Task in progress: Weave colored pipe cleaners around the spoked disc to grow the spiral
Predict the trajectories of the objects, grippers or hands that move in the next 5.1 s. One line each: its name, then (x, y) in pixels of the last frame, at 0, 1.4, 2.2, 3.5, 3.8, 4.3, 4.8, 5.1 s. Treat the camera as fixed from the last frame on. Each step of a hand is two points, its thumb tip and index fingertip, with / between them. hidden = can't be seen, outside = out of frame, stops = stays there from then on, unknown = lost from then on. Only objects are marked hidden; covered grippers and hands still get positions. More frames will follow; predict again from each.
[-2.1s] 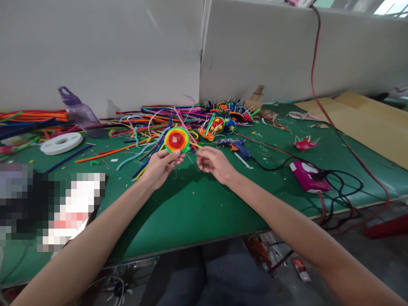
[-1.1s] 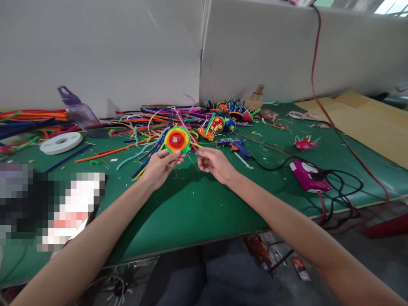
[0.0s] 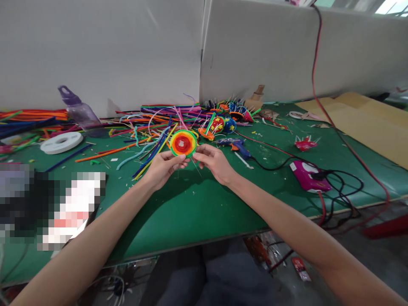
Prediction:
right hand: (192, 155)/(195, 153) (192, 157)/(194, 156) (191, 157)/(194, 157) (193, 155)/(196, 156) (193, 155)/(196, 157) (194, 156)/(196, 153) (195, 154)/(194, 142) (204, 145)/(198, 141)

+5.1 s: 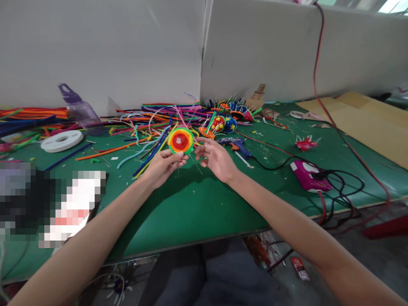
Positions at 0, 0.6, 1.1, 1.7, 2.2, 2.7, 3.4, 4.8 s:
right hand: (204, 144)/(198, 140) (197, 151)/(197, 154) (199, 151)/(197, 155) (199, 154)/(197, 155) (200, 152)/(198, 155) (200, 154)/(201, 152) (205, 154)/(205, 154) (201, 154)/(202, 152)

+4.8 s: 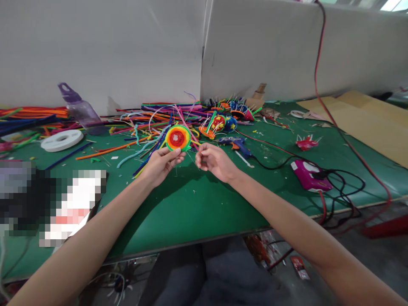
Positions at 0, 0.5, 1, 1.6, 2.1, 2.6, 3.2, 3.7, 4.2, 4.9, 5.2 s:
rainbow pipe-cleaner spiral disc with spokes: (178, 139) (178, 139) (178, 139) (178, 139) (178, 139) (178, 139) (179, 139) (179, 139) (179, 139) (181, 141) (185, 144)
right hand: (201, 153)/(202, 152) (196, 152)/(196, 152) (198, 150)/(197, 152) (197, 150)/(196, 152) (196, 152)/(194, 154) (199, 149)/(201, 152) (202, 152)/(203, 151) (200, 148)/(198, 151) (200, 148)/(199, 152) (193, 154)/(193, 152) (191, 159)/(193, 155)

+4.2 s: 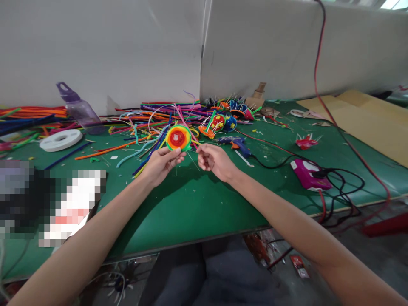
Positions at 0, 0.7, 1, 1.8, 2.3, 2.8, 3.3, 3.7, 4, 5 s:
rainbow pipe-cleaner spiral disc with spokes: (178, 139) (181, 140) (184, 143) stops
left hand: (182, 150)/(182, 151) (184, 152)/(183, 153) (187, 155)/(186, 156) (188, 158)/(187, 158) stops
right hand: (200, 147)/(199, 152) (192, 154)/(192, 151) (190, 158)/(192, 155) (191, 157)/(196, 157) stops

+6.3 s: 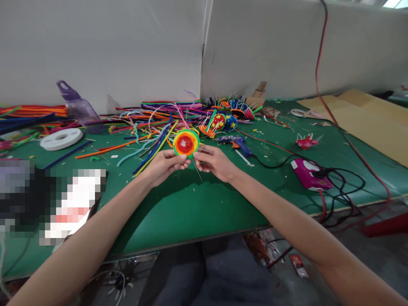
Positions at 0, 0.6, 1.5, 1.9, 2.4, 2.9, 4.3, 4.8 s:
rainbow pipe-cleaner spiral disc with spokes: (186, 143) (186, 143) (185, 142) (186, 143) (184, 142) (184, 142) (167, 133) (172, 136)
left hand: (189, 157)/(188, 158) (189, 158)/(187, 158) (188, 157)/(187, 157) (188, 157)/(187, 157) (187, 155)/(186, 156) (187, 156)/(186, 156) (174, 143)/(173, 143) (179, 147)/(177, 148)
right hand: (192, 154)/(198, 158) (192, 154)/(197, 157) (192, 155)/(197, 156) (193, 156)/(198, 156) (192, 156)/(194, 154) (194, 151)/(198, 154) (212, 146)/(207, 147) (200, 149)/(194, 151)

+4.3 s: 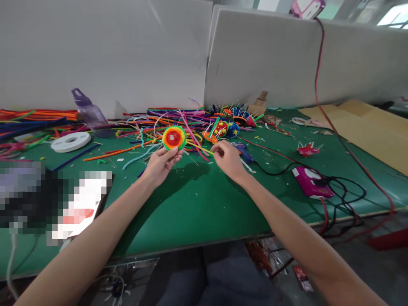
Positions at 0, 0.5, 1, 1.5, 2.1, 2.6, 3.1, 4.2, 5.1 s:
rainbow pipe-cleaner spiral disc with spokes: (173, 139) (178, 141) (182, 143) (183, 143) (179, 142) (183, 144) stops
left hand: (179, 148)/(178, 148) (184, 152)/(183, 153) (187, 154)/(186, 155) (188, 155)/(186, 155) (185, 152)/(184, 152) (188, 155)/(187, 156) stops
right hand: (216, 152)/(211, 153) (204, 155)/(198, 156) (201, 158)/(201, 160) (201, 158)/(201, 161) (202, 158)/(197, 159) (201, 159)/(197, 160) (198, 162)/(200, 153) (202, 156)/(203, 161) (200, 159)/(201, 163)

